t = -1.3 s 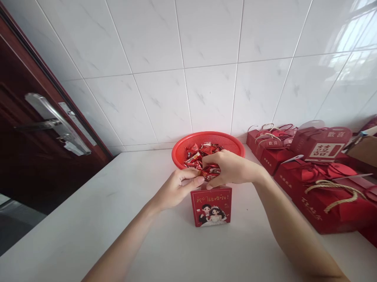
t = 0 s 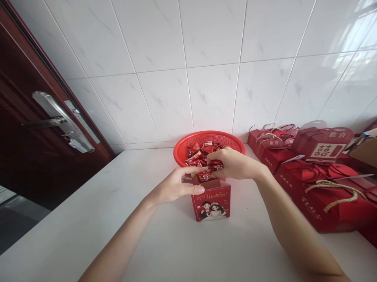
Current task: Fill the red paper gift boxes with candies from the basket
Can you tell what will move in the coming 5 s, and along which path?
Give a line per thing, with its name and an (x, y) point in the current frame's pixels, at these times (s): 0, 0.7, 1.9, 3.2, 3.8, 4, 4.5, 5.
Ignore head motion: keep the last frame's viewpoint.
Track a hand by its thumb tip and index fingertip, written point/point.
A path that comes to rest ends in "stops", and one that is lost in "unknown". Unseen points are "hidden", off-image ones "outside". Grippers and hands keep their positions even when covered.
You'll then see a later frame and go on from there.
red gift box with bride and groom: (211, 201) (212, 200) (212, 201) (212, 199) (212, 200) (212, 200) (213, 200) (219, 220)
handful of red wrapped candies: (211, 169) (212, 151) (218, 149) (212, 147) hidden hidden hidden hidden
left hand: (206, 189)/(208, 170) (209, 183)/(211, 173) (204, 176)/(203, 185) (205, 185)/(208, 176) (207, 187)/(211, 177) (206, 186)/(209, 177) (202, 187)/(207, 178) (207, 193)/(203, 174)
right hand: (213, 172)/(216, 172) (197, 152)/(203, 157) (206, 161)/(204, 155) (211, 150)/(213, 152) (209, 181)/(200, 182) (211, 168)/(206, 169) (226, 187)/(221, 164) (230, 194)/(221, 190)

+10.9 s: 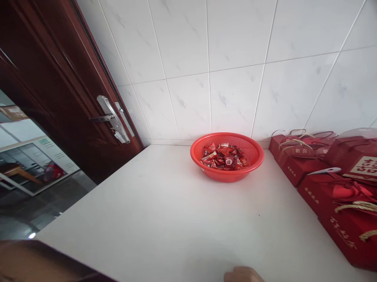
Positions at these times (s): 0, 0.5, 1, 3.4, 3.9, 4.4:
cream and red gift box with cartoon couple: hidden (191, 199) (223, 205) (217, 194) stops

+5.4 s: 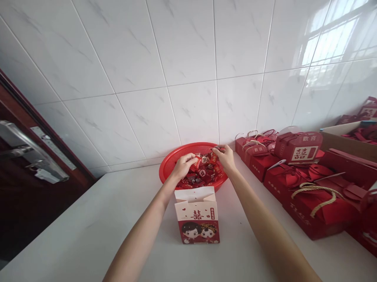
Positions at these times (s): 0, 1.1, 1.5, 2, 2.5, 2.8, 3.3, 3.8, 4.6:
left hand: (199, 159)/(195, 164) (188, 157)/(182, 163) (203, 161)/(206, 160) (185, 166)/(185, 166) (188, 183)/(186, 177) (192, 184)/(194, 176) (199, 188)/(192, 182) (199, 186)/(194, 181) (199, 188)/(197, 183)

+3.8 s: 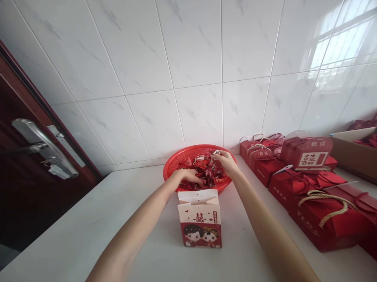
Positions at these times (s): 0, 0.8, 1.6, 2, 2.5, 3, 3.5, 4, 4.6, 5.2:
red and gold wrapped candy: hidden hidden hidden hidden hidden (194, 161) (197, 158) (203, 156) hidden hidden
left hand: (202, 188)/(197, 183) (202, 190)/(200, 185) (203, 177)/(200, 174) (208, 164)/(202, 162) (208, 157)/(205, 162) (200, 156)/(204, 157) (205, 163)/(202, 154) (212, 161)/(208, 157) (206, 180)/(205, 175) (208, 182)/(209, 177)

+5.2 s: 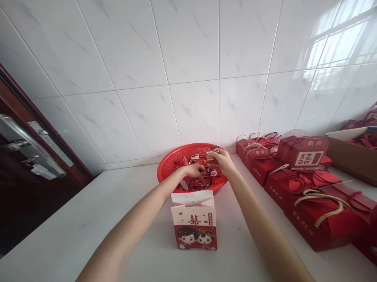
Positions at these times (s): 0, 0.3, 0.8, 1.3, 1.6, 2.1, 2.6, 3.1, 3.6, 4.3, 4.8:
left hand: (204, 182)/(205, 177) (206, 182)/(204, 178) (208, 185)/(211, 182) (202, 159)/(198, 160) (204, 156)/(196, 157) (205, 157)/(200, 153) (203, 154)/(202, 152) (206, 155)/(207, 152) (207, 161)/(206, 150) (204, 158)/(203, 151) (205, 158)/(205, 150)
right hand: (207, 153)/(210, 153) (207, 153)/(210, 153) (208, 153)/(211, 154) (208, 153)/(211, 153) (207, 153)/(210, 153) (206, 152)/(210, 153) (205, 154)/(207, 154) (205, 154)/(209, 155) (205, 156)/(209, 153) (203, 158)/(207, 155) (202, 162)/(206, 156)

